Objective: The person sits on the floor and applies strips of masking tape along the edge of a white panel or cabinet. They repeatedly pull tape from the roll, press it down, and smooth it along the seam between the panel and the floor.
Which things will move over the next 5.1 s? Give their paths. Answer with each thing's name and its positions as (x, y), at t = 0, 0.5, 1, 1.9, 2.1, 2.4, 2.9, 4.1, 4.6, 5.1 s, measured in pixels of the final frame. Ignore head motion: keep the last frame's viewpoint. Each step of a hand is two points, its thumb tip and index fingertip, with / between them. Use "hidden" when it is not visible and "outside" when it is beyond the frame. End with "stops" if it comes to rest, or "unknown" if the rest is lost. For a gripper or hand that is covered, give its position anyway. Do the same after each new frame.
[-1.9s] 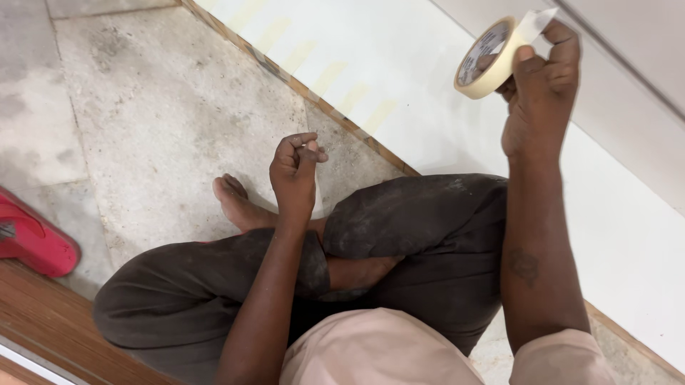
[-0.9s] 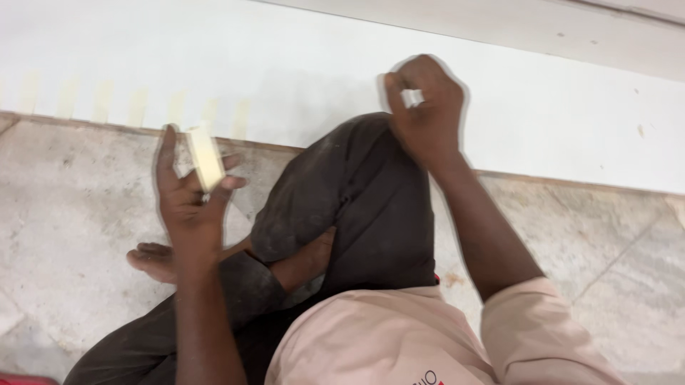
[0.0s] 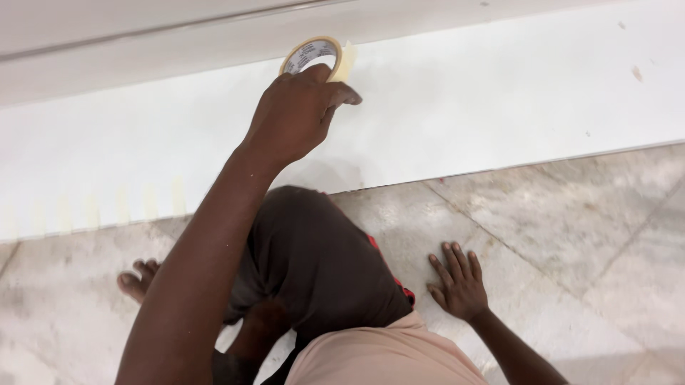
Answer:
roll of masking tape: (315, 64) (350, 50) (64, 148) (132, 144) (145, 139) (140, 137) (208, 160) (359, 134) (407, 133) (301, 148)
left hand: (334, 103)/(352, 101) (332, 99)/(349, 104) (103, 197)/(117, 184) (158, 185)/(167, 168) (165, 182)/(175, 166) (163, 179)/(174, 163) (208, 223)/(227, 176) (365, 174)/(376, 149) (405, 173)/(420, 151) (311, 189)/(323, 162)
right hand: (428, 283)/(432, 254) (426, 287)/(431, 257) (445, 272)/(446, 258) (223, 212)/(234, 206) (254, 205)/(265, 201) (312, 196)/(323, 187) (319, 196)/(349, 192) (414, 188)/(446, 173) (449, 174)/(482, 161) (369, 194)/(416, 183)

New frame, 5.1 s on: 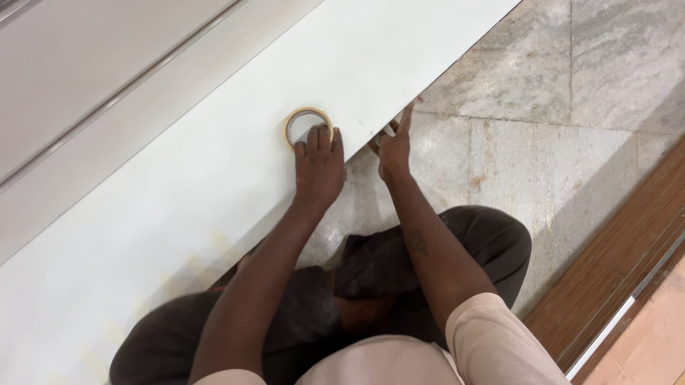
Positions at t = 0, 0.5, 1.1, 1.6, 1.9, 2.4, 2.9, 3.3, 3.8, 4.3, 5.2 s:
roll of masking tape: (308, 129) (236, 192) (223, 204) (239, 187) (239, 188) (288, 233) (226, 182) (236, 164) (252, 161) (234, 164) (225, 168)
left hand: (338, 159)/(333, 129) (265, 223)/(265, 191) (252, 240)/(253, 201) (265, 226)/(267, 187) (275, 226)/(270, 184) (297, 214)/(302, 197) (256, 182)/(254, 165) (250, 170)/(260, 163) (258, 170)/(270, 163) (237, 161)/(239, 144) (207, 165)/(220, 156)
right hand: (381, 140)/(412, 106) (314, 206)/(343, 167) (274, 260)/(286, 211) (346, 169)/(343, 150) (303, 212)/(300, 199) (404, 158)/(395, 169) (297, 249)/(279, 198) (416, 106)/(423, 64) (340, 205)/(314, 169) (403, 75)/(418, 42) (350, 81)/(348, 35)

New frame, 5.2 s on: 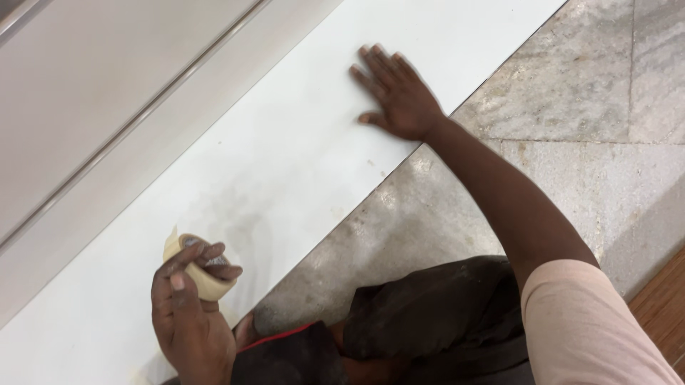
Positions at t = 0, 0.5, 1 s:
roll of masking tape: (199, 267) (227, 253) (601, 199)
left hand: (175, 273)/(196, 248) (249, 258)/(259, 242) (664, 263)/(660, 189)
right hand: (355, 120)/(351, 66) (513, 37)/(536, 6) (654, 217)/(566, 167)

